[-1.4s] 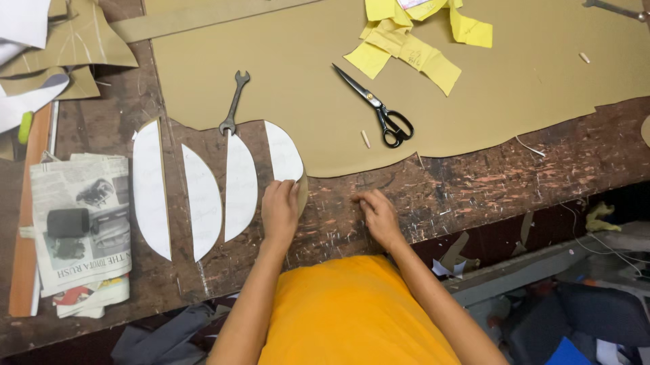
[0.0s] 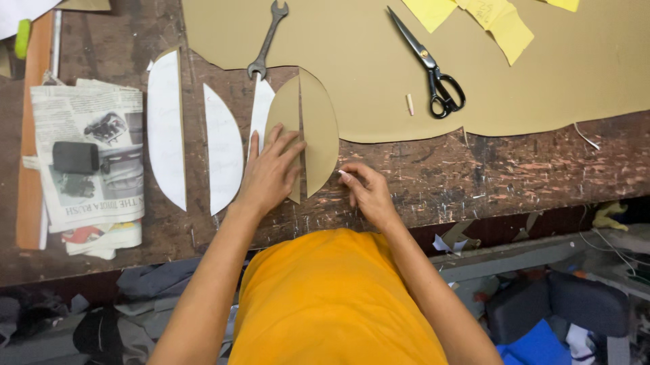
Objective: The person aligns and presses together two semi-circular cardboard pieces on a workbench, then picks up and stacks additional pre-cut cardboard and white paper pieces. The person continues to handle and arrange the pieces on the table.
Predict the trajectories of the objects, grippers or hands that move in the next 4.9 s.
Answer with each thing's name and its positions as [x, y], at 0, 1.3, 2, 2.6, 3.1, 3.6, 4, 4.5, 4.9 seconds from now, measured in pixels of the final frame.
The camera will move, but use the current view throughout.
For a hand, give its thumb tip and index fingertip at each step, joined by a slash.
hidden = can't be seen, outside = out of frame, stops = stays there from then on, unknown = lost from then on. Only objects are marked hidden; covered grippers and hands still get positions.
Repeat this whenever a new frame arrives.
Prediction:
semi-circular tan piece with white back: [284, 127] [286, 125] [286, 125] [286, 125] [286, 125] [286, 125] [286, 125] [284, 133] [320, 128]
small white chalk stick: [342, 173] [327, 171] hidden hidden [324, 181] [321, 202] [374, 166] stops
left hand: [295, 170]/[302, 144] [314, 199]/[321, 146] [312, 198]/[322, 147] [311, 201]/[322, 150] [312, 203]/[324, 146] [313, 208]/[326, 146] [285, 157]/[273, 125] [282, 162]/[271, 147] [322, 142]/[292, 120]
right hand: [343, 177]/[340, 172] [328, 174]/[331, 168] [324, 184]/[322, 181] [328, 175]/[327, 172] [329, 188]/[327, 184] [326, 202]/[322, 201] [376, 169]/[372, 158] [382, 167]/[378, 158] [382, 170]/[377, 163]

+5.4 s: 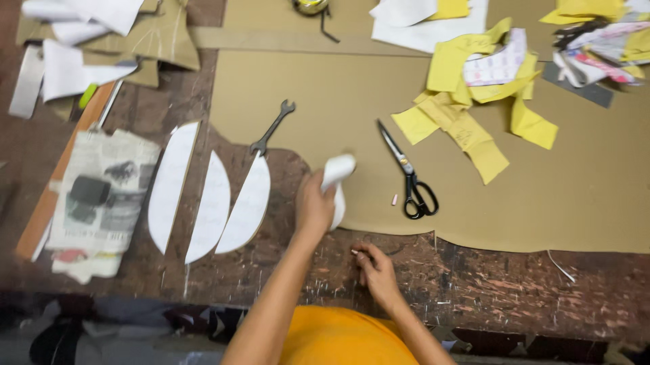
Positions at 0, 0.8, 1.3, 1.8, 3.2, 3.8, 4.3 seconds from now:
semi-circular tan piece with white back: [336, 188] [347, 142] stops
semi-circular tan piece with white back: [247, 206] [277, 200] [247, 214] [248, 218] stops
semi-circular tan piece with white back: hidden hidden [276, 216] [276, 216] [304, 259] [306, 246] [304, 240]
small white chalk stick: [354, 251] [356, 248] [357, 246] [308, 244] [375, 267] [331, 270] [328, 277]
left hand: [333, 185]/[328, 168] [284, 228]/[273, 214] [226, 236]/[218, 225] [222, 236]/[226, 220] [294, 270]/[298, 247] [322, 286]/[311, 241] [331, 293]/[318, 244]
right hand: [359, 255]/[355, 248] [360, 255]/[353, 254] [361, 252]/[358, 239] [307, 249]/[308, 237] [358, 278]/[362, 270] [337, 277]/[334, 268] [334, 282]/[330, 274]

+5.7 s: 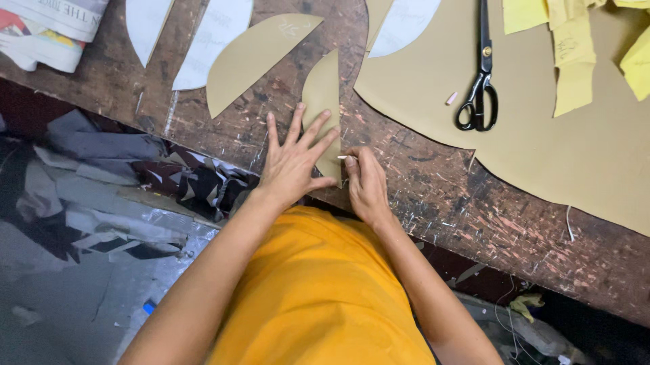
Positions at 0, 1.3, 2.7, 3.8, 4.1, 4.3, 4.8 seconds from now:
small white chalk stick: [344, 157] hidden hidden [339, 164] [341, 172] [363, 159] hidden
left hand: [330, 178]/[335, 125] [323, 179]/[322, 104] [327, 179]/[332, 106] [332, 179]/[338, 124] [331, 181]/[338, 123] [332, 182]/[338, 123] [274, 122]/[274, 95]
right hand: [349, 153]/[347, 150] [325, 166]/[321, 160] [336, 158]/[339, 156] [344, 170]/[344, 163] [347, 171]/[348, 169] [370, 163]/[370, 161] [414, 123]/[413, 113]

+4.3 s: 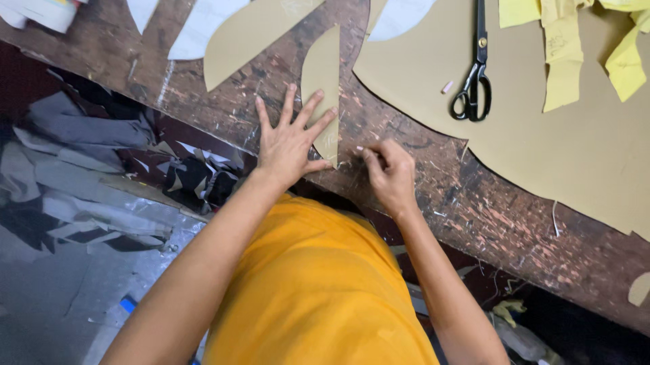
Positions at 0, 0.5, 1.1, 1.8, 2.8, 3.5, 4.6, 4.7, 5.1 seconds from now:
semi-circular tan piece with white back: [254, 35] [254, 35] [245, 14] [319, 32] [305, 89] [369, 24] outside stops
semi-circular tan piece with white back: [321, 91] [321, 91] [321, 91] [321, 91] [305, 49] outside outside stops
semi-circular tan piece with white back: [203, 22] [203, 22] [203, 22] [203, 22] [203, 22] [203, 22] outside outside outside
small white chalk stick: [360, 149] hidden hidden [411, 89] [366, 113] hidden [368, 93] [367, 89] [331, 65]
left hand: [328, 172]/[336, 112] [272, 107]/[273, 79] [230, 47]/[234, 19] [283, 30]/[304, 46] [300, 89]/[281, 48] outside [250, 19]/[248, 5] [242, 14]/outside outside
right hand: [366, 153]/[366, 151] [410, 116]/[409, 107] outside [395, 103]/[404, 88] [361, 120]/[361, 124] [385, 127]/[386, 127] [355, 100]/[358, 101] [352, 98]/[356, 100] [325, 74]/[326, 69]

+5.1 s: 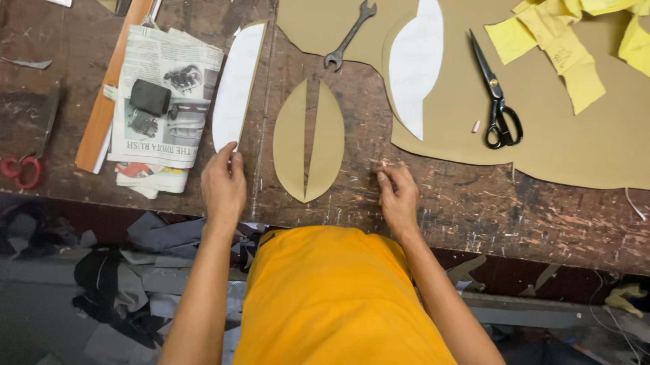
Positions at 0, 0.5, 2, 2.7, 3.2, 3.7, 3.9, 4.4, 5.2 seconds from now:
semi-circular tan piece with white back: [290, 140] [290, 137] [316, 187] [302, 181] [299, 167] [298, 171] [292, 163] stops
semi-circular tan piece with white back: [327, 140] [327, 140] [326, 158] [363, 150] [378, 156] stops
small white chalk stick: [384, 164] [346, 149] [337, 157] [393, 147] [380, 192] [348, 206] [337, 198] [318, 200] hidden
left hand: [237, 152]/[232, 141] [300, 181]/[298, 155] [352, 197]/[320, 170] [312, 208]/[308, 151] [341, 215]/[312, 179] [342, 219]/[309, 171] [340, 219]/[307, 169] stops
right hand: [381, 172]/[381, 168] [353, 163]/[336, 151] [354, 184]/[333, 155] [387, 175]/[385, 143] [386, 202]/[381, 185] [352, 210]/[348, 201] [342, 203]/[340, 195] [324, 204]/[325, 201] [318, 205]/[313, 201]

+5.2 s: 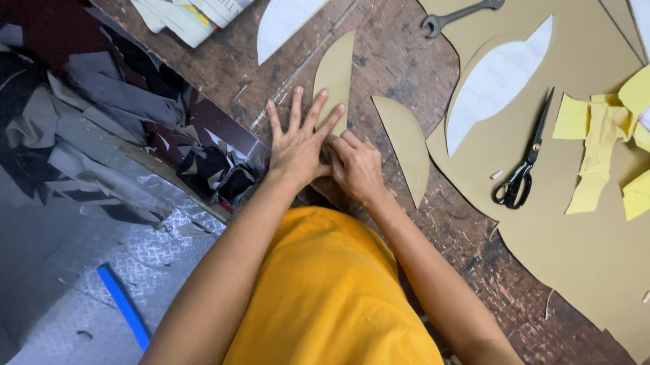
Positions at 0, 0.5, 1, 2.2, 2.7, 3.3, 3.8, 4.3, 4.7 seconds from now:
semi-circular tan piece with white back: [333, 87] [333, 87] [333, 87] [333, 87] [333, 87] [333, 87] [333, 87] [344, 89] [349, 97]
semi-circular tan piece with white back: [406, 145] [406, 145] [406, 145] [406, 145] [406, 145] [406, 145] [406, 145] [411, 133] [409, 124]
left hand: [333, 176]/[342, 108] [336, 174]/[344, 106] [338, 174]/[343, 106] [340, 164]/[339, 120] [336, 175]/[341, 116] [331, 178]/[344, 120] [310, 128]/[297, 84] [342, 75]/[331, 31] [352, 71]/[350, 50]
right hand: [331, 151]/[329, 143] [338, 165]/[339, 163] [341, 157]/[342, 154] [363, 204]/[363, 200] [345, 160]/[347, 155] [357, 160]/[360, 157] [454, 178]/[439, 189] [423, 169]/[448, 156] [415, 167]/[419, 167]

